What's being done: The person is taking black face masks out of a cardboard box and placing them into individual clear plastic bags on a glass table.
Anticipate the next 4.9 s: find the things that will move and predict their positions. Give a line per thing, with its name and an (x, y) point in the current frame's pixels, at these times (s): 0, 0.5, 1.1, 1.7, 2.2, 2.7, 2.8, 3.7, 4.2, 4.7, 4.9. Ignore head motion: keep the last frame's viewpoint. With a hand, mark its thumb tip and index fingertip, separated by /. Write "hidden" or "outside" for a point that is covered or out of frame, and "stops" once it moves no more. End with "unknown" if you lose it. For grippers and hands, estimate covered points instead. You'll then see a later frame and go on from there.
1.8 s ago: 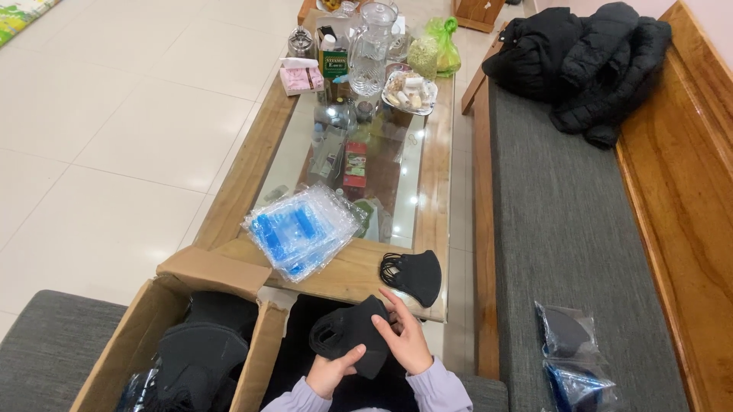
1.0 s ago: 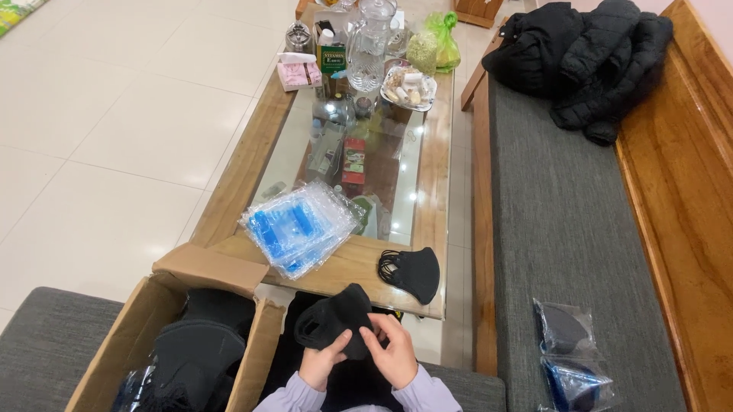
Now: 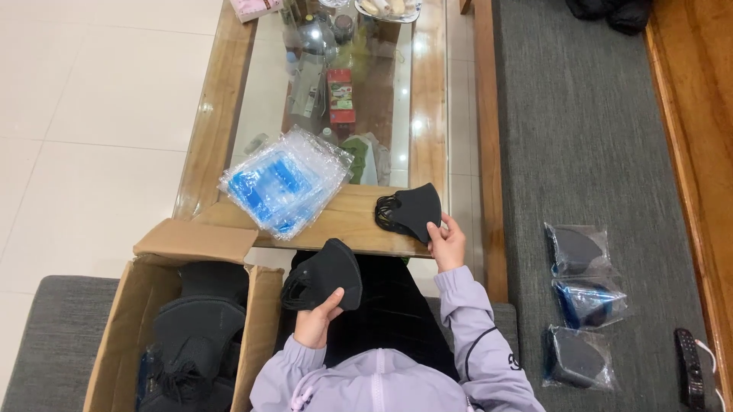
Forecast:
bunch of black face masks: (325, 278) (327, 280) (334, 277) (336, 281) (334, 280) (334, 288) (336, 290) (326, 295) (325, 294) (324, 282) (326, 274)
left hand: (341, 291)/(331, 276) (344, 291)/(333, 275) (349, 290)/(347, 280) (349, 295)/(350, 283) (348, 295)/(348, 283) (351, 297)/(348, 280) (353, 299)/(348, 282) (346, 302)/(342, 285) (347, 299)/(340, 280) (341, 291)/(340, 280) (344, 288)/(341, 273)
right hand: (429, 224)/(439, 213) (430, 225)/(447, 209) (410, 234)/(415, 208) (411, 232)/(417, 208) (405, 237)/(415, 209) (356, 280)/(357, 251) (356, 279)/(352, 256) (338, 293)/(339, 270) (344, 281)/(340, 268) (349, 294)/(349, 279) (357, 285)/(353, 279)

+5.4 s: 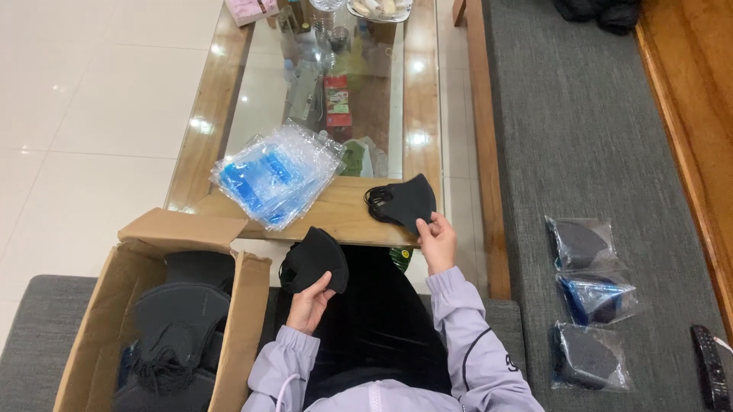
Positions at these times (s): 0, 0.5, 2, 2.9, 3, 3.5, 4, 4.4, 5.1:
bunch of black face masks: (315, 262) (314, 262) (330, 273) (329, 277) (326, 275) (320, 263) (323, 267) (322, 268) (333, 256)
left hand: (329, 275)/(323, 260) (329, 275)/(332, 263) (344, 289)/(341, 273) (346, 287)/(342, 271) (344, 284)/(342, 270) (339, 279)/(336, 268) (336, 280)/(336, 272) (338, 280)/(335, 267) (344, 269)/(347, 255)
right hand: (421, 221)/(423, 215) (417, 217)/(432, 196) (347, 275)/(354, 241) (347, 264)/(345, 248) (347, 267)/(348, 250) (355, 270)/(348, 267) (423, 219)/(433, 210) (428, 219)/(443, 205) (405, 216)/(409, 193)

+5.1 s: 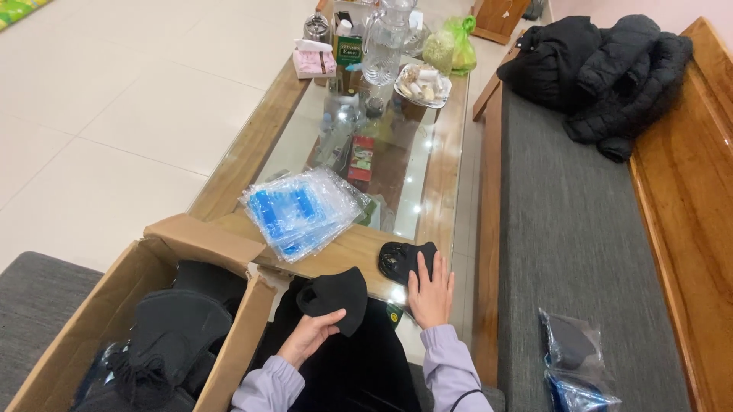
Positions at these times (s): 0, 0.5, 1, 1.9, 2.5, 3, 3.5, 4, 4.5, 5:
left hand: (344, 312)/(348, 300) (343, 309)/(346, 298) (347, 314)/(348, 300) (342, 310)/(341, 301) (343, 316)/(333, 294) (343, 314)/(344, 303) stops
right hand: (412, 274)/(419, 253) (365, 298)/(377, 266) (358, 305)/(372, 276) (353, 313)/(354, 305) (433, 283)/(433, 279) (437, 283)/(451, 271) (418, 276)/(425, 255) (418, 276)/(427, 255) (364, 305)/(372, 282) (363, 295)/(366, 273)

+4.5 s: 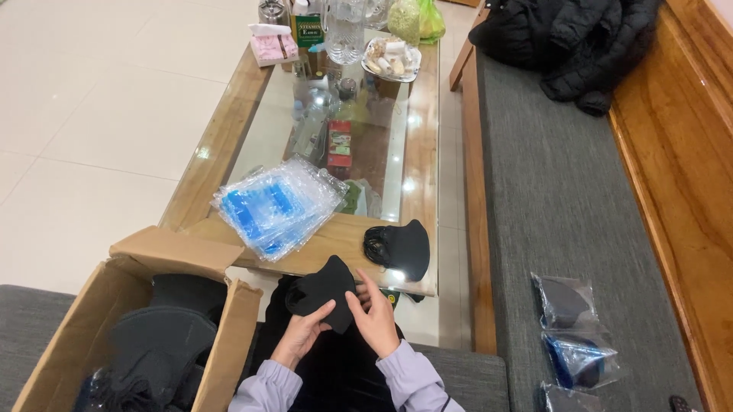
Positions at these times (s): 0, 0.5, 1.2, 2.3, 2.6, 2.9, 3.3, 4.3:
right hand: (349, 294)/(355, 270) (346, 285)/(346, 262) (348, 296)/(347, 289) (425, 258)/(436, 246) (403, 253)/(410, 233) (399, 256)/(405, 234) (399, 257)/(405, 235) (349, 293)/(353, 268)

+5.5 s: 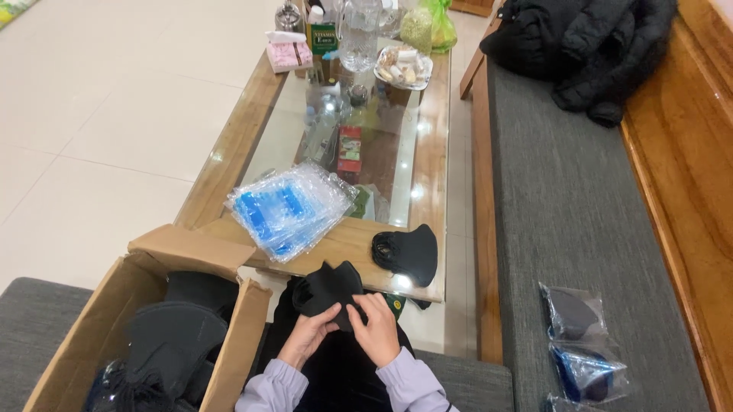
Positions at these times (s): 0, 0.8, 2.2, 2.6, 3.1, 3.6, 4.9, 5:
bunch of black face masks: (329, 291) (328, 296) (330, 293) (333, 297) (338, 303) (337, 306) (330, 292) (331, 292)
left hand: (339, 306)/(339, 296) (338, 310)/(332, 291) (340, 307)/(339, 294) (343, 309)/(343, 295) (350, 318)/(350, 301) (351, 321)/(350, 305) (342, 309)/(335, 288) (342, 308)/(335, 288)
right hand: (350, 306)/(352, 299) (427, 269)/(431, 264) (432, 266)/(437, 251) (355, 296)/(369, 270) (357, 291)/(366, 263) (360, 288)/(359, 274) (432, 262)/(438, 258) (432, 264)/(442, 258)

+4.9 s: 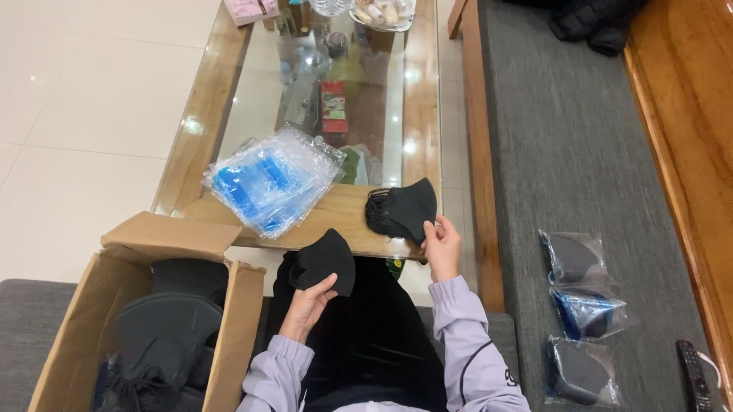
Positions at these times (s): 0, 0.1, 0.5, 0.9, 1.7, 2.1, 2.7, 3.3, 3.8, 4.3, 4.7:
bunch of black face masks: (324, 263) (325, 263) (326, 263) (325, 265) (331, 269) (335, 276) (326, 269) (330, 266) (325, 264) stops
black face mask: hidden hidden hidden hidden hidden hidden hidden (352, 276) (406, 208) stops
left hand: (338, 279)/(329, 258) (337, 278)/(329, 259) (337, 278)/(330, 260) (337, 279)/(329, 260) (341, 281)/(340, 266) (347, 288)/(346, 271) (340, 280)/(339, 266) (342, 283)/(340, 268) (338, 278)/(334, 268) (334, 279)/(336, 273) (334, 279)/(335, 275)
right hand: (426, 223)/(432, 217) (426, 224)/(437, 217) (427, 226)/(439, 213) (424, 227)/(430, 212) (357, 269)/(358, 244) (356, 260)/(354, 237) (351, 269)/(353, 257) (362, 262)/(361, 268) (425, 222)/(432, 215) (425, 223)/(436, 206) (424, 223)/(428, 210)

